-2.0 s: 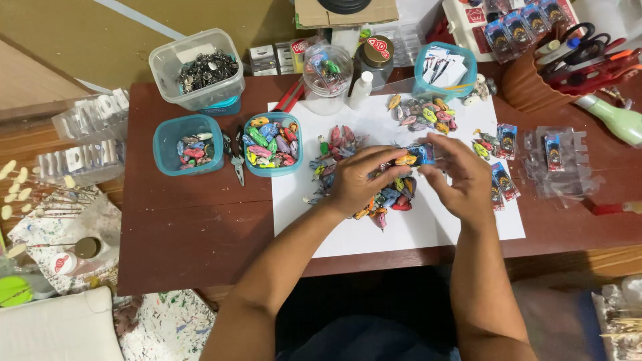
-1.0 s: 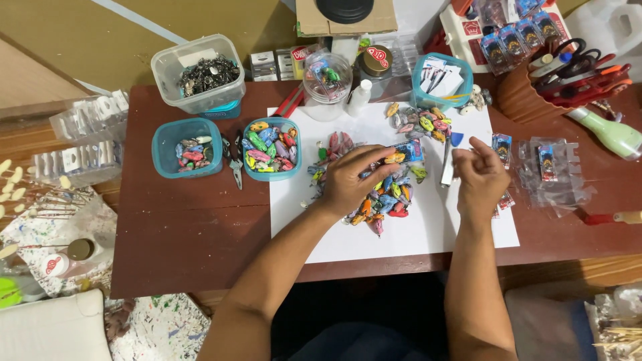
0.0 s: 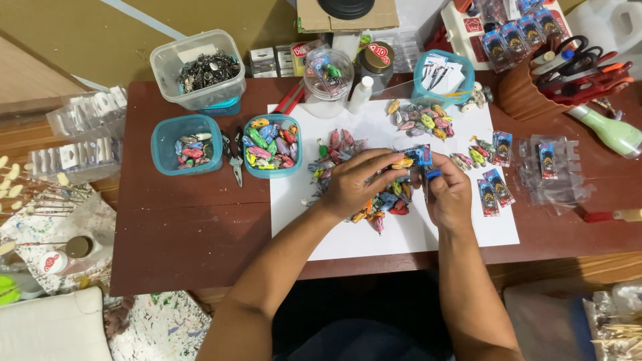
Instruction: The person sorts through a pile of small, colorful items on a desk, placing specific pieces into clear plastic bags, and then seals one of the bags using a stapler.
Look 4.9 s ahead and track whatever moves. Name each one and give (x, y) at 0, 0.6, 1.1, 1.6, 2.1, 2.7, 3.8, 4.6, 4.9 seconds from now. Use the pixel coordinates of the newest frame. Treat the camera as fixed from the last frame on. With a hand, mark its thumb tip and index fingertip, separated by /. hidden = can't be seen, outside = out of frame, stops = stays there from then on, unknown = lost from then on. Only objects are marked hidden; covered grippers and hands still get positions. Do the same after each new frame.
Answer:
clear plastic package with blue card and orange lure: (410, 158) (410, 165) (409, 167) (409, 166) (400, 153) (400, 154) (407, 163) (394, 150) (391, 158)
small blue and metal stapler: (429, 182) (426, 170) (427, 171) (424, 168) (447, 158) (440, 159) (445, 154) hidden hidden
left hand: (398, 173)/(401, 154) (401, 178)/(405, 160) (402, 179)/(407, 161) (402, 181)/(406, 163) (397, 169)/(395, 150) (398, 169)/(394, 152) (403, 179)/(404, 164) (377, 147)/(343, 107) (371, 149)/(378, 131)
right hand: (439, 181)/(421, 153) (430, 183)/(422, 160) (432, 182)/(425, 162) (428, 172)/(422, 161) (426, 155)/(453, 135) (425, 162)/(445, 146) (461, 164)/(432, 163) (411, 137)/(411, 124) (413, 145)/(413, 131)

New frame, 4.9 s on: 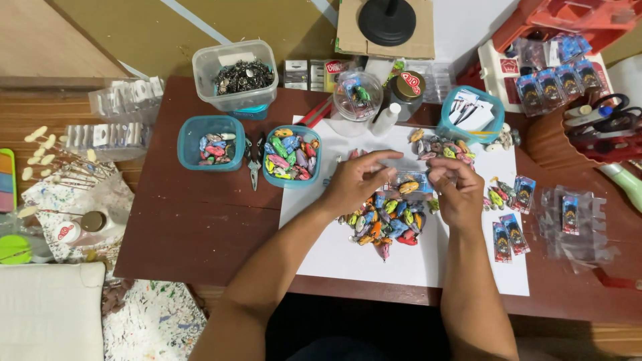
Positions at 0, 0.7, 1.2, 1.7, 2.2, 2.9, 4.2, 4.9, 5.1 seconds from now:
clear plastic package with blue card and orange lure: (409, 183) (405, 186) (405, 194) (406, 196) (405, 197) (407, 196) (402, 189) stops
left hand: (391, 172)/(400, 155) (390, 176)/(406, 168) (389, 186)/(413, 183) (399, 191)/(405, 180) (396, 184)/(400, 186) (389, 177)/(391, 180) (401, 192)/(403, 176) (394, 200)/(400, 180) (401, 195)/(404, 178)
right hand: (433, 173)/(435, 160) (431, 182)/(423, 170) (424, 187)/(422, 183) (415, 194)/(417, 191) (418, 192)/(420, 190) (428, 182)/(425, 183) (414, 190)/(419, 179) (410, 192)/(415, 182) (408, 191)/(415, 179)

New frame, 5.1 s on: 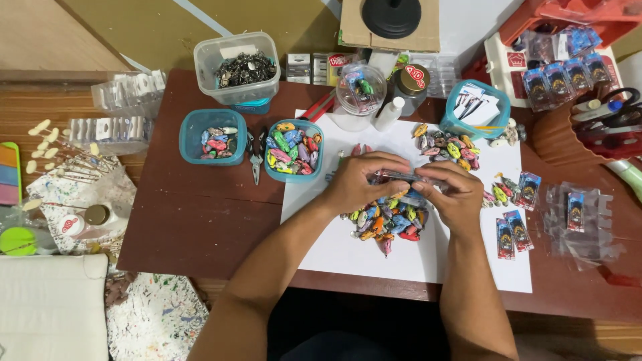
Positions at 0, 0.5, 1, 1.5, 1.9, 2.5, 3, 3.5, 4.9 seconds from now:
left hand: (405, 187)/(409, 170) (404, 184)/(407, 172) (403, 179)/(407, 173) (396, 165)/(404, 161) (409, 192)/(406, 157) (402, 176)/(401, 155) (407, 191)/(407, 161) (408, 185)/(408, 166) (402, 175)/(405, 162)
right hand: (412, 184)/(419, 172) (413, 184)/(421, 174) (416, 180)/(420, 176) (432, 173)/(428, 170) (441, 165)/(438, 171) (407, 196)/(423, 160) (410, 187)/(423, 161) (414, 183)/(422, 167) (421, 177)/(424, 171)

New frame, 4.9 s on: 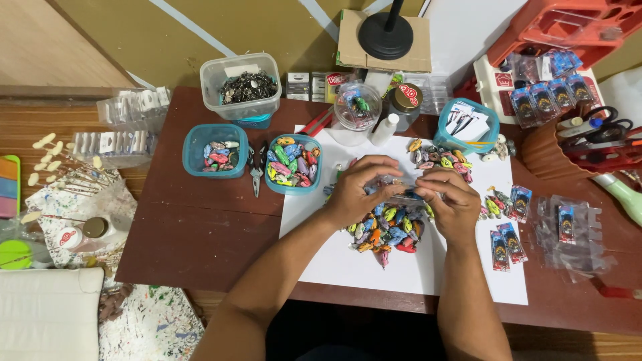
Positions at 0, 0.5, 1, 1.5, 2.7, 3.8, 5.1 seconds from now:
clear plastic package with blue card and orange lure: (401, 191) (403, 189) (402, 185) (404, 172) (405, 182) (413, 173) (404, 187)
left hand: (398, 188)/(401, 176) (399, 183)/(398, 174) (390, 175)/(391, 173) (378, 162)/(382, 159) (389, 182)/(400, 171) (390, 180)/(387, 169) (401, 201)/(402, 163)
right hand: (417, 191)/(419, 185) (420, 188)/(423, 181) (421, 187)/(424, 179) (427, 179)/(441, 163) (414, 182)/(421, 177) (410, 181)/(421, 181) (424, 188)/(433, 171)

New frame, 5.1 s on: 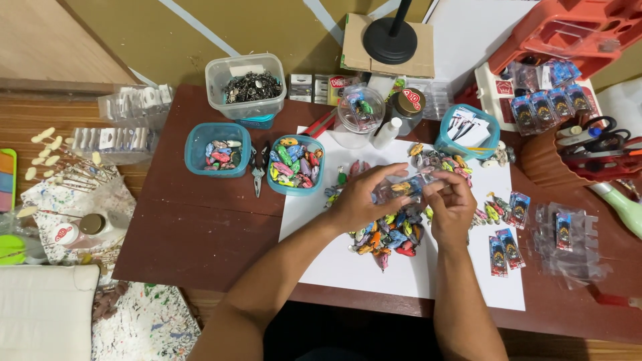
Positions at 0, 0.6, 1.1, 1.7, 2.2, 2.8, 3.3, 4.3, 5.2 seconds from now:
clear plastic package with blue card and orange lure: (406, 188) (408, 188) (410, 189) (411, 186) (408, 196) (405, 209) (407, 203) (404, 187) (406, 195)
left hand: (404, 202)/(406, 164) (406, 198)/(406, 164) (405, 198)/(406, 168) (406, 200)/(409, 164) (405, 208)/(410, 175) (405, 225)/(415, 190) (406, 220)/(413, 181) (405, 204)/(410, 173) (412, 205)/(414, 174)
right hand: (426, 189)/(435, 173) (425, 180)/(453, 174) (427, 181)/(439, 169) (441, 179)/(440, 168) (442, 181)/(432, 184) (430, 198)/(430, 195) (435, 189)/(433, 183) (439, 181)/(429, 180) (419, 183)/(413, 176)

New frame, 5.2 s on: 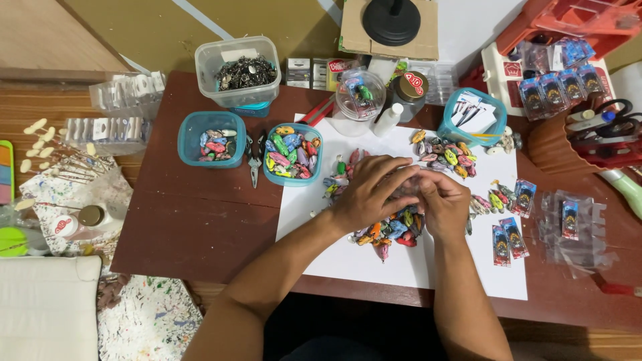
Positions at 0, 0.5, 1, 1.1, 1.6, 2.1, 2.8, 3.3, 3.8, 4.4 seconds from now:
clear plastic package with blue card and orange lure: (410, 189) (410, 191) (409, 189) (407, 193) (408, 196) (400, 178) (384, 179) (382, 163) (382, 163) (377, 168)
small blue and metal stapler: (468, 225) (468, 225) (468, 225) (468, 225) (468, 225) (468, 225) (468, 225) (464, 209) (460, 203) (447, 212)
left hand: (416, 199)/(419, 167) (417, 206)/(422, 172) (414, 208)/(426, 193) (412, 211)/(426, 205) (410, 213)/(412, 204) (408, 196)/(407, 184) (397, 182)/(394, 164) (393, 171)/(388, 143) (394, 172)/(386, 146) (391, 176)/(386, 149)
right hand: (424, 176)/(417, 168) (426, 179)/(417, 172) (422, 187)/(417, 191) (418, 189)/(413, 195) (407, 192)/(404, 197) (411, 172)/(407, 171) (453, 172)/(457, 175) (445, 196)/(465, 193) (445, 202)/(466, 199) (445, 204)/(464, 198)

